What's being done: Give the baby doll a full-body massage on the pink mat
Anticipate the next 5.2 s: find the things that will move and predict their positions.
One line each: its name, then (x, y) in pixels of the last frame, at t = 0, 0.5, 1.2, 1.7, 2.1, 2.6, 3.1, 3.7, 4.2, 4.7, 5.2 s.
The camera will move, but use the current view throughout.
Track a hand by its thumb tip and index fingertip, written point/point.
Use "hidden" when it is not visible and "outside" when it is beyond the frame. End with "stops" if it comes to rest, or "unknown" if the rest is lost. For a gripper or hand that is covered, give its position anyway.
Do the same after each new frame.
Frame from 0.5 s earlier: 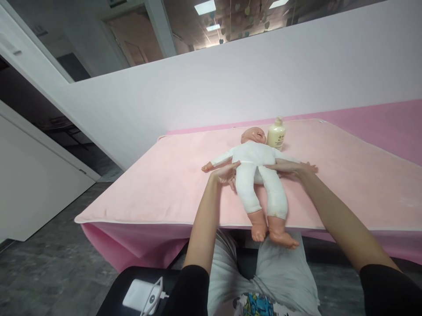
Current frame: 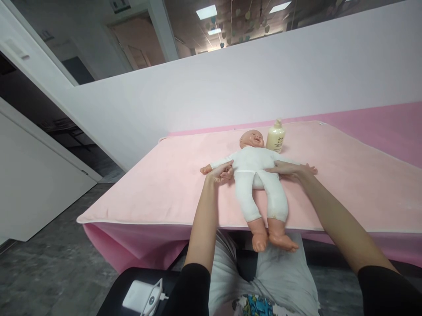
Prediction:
baby doll in white bodysuit: (254, 168) (255, 169) (254, 171) (252, 176) stops
left hand: (236, 160)/(228, 173) (241, 162)/(247, 165) (240, 147)/(241, 148) (242, 135)/(240, 131) (241, 135)/(242, 131) (237, 136)/(241, 132) (239, 135)/(242, 132) stops
right hand: (266, 170)/(268, 167) (263, 164)/(277, 168) (255, 126)/(252, 134) (247, 133)/(245, 132) (246, 134)/(245, 131) (250, 134)/(245, 132) (248, 134)/(245, 132) (247, 134)/(246, 132) (247, 135)/(245, 131) (251, 135)/(247, 132) (247, 135)/(247, 131)

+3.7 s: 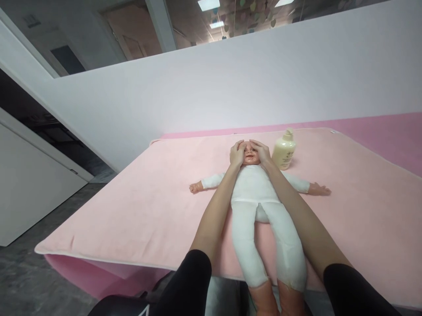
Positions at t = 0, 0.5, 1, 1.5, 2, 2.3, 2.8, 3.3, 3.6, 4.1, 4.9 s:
left hand: (243, 144)/(244, 141) (245, 143)/(245, 140) (241, 146)/(244, 139) (244, 145)/(244, 141) (243, 143)/(244, 141) (245, 145)/(244, 141) (243, 143)/(244, 141) (243, 146)/(244, 141) (255, 161)/(244, 144) (251, 161)/(241, 146) (245, 154)/(242, 146)
right hand: (250, 145)/(248, 141) (250, 145)/(248, 140) (254, 145)/(250, 141) (250, 145)/(249, 140) (253, 143)/(249, 140) (250, 144)/(249, 141) (254, 143)/(250, 141) (254, 148)/(258, 142) (254, 154)/(259, 144) (251, 161)/(257, 145) (257, 154)/(256, 145)

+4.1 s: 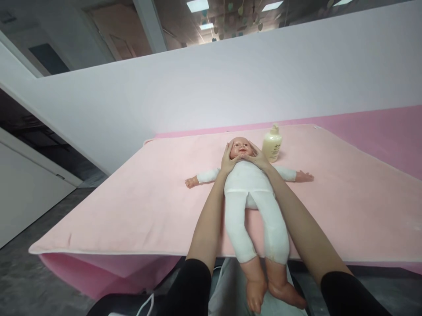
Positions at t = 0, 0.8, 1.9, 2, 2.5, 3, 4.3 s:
left hand: (243, 155)/(233, 142) (236, 149)/(234, 142) (242, 153)/(233, 142) (240, 152)/(233, 142) (239, 151)/(232, 142) (239, 151)/(233, 142) (229, 147)/(233, 142)
right hand: (242, 155)/(247, 141) (247, 148)/(247, 141) (243, 154)/(248, 141) (244, 153)/(247, 142) (246, 150)/(247, 142) (245, 153)/(248, 141) (251, 146)/(246, 142)

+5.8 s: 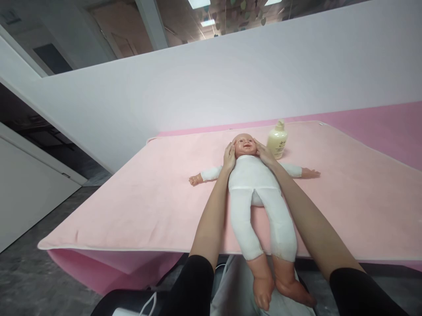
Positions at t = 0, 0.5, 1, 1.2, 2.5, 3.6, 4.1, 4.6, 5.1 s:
left hand: (235, 143)/(237, 139) (244, 150)/(236, 140) (240, 146)/(237, 139) (239, 146)/(237, 139) (267, 126)/(285, 123) (269, 129)/(285, 124) (271, 129)/(287, 126) (259, 137)/(275, 133) (265, 184)/(270, 185)
right hand: (256, 142)/(251, 139) (250, 148)/(253, 138) (252, 145)/(252, 138) (253, 144)/(252, 138) (281, 132)/(276, 120) (282, 133)/(277, 120) (284, 130)/(279, 118) (282, 130)/(279, 117) (264, 163)/(253, 158)

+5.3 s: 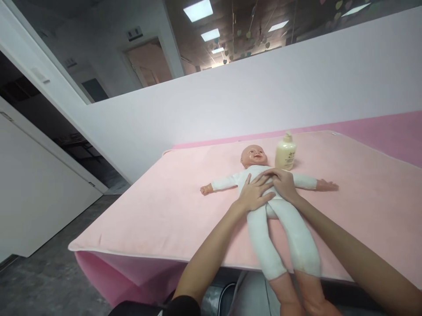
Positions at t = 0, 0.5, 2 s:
left hand: (274, 194)/(278, 184) (244, 177)/(248, 169) (271, 196)/(279, 197)
right hand: (274, 177)/(264, 175) (259, 187)/(255, 192) (274, 171)/(267, 169)

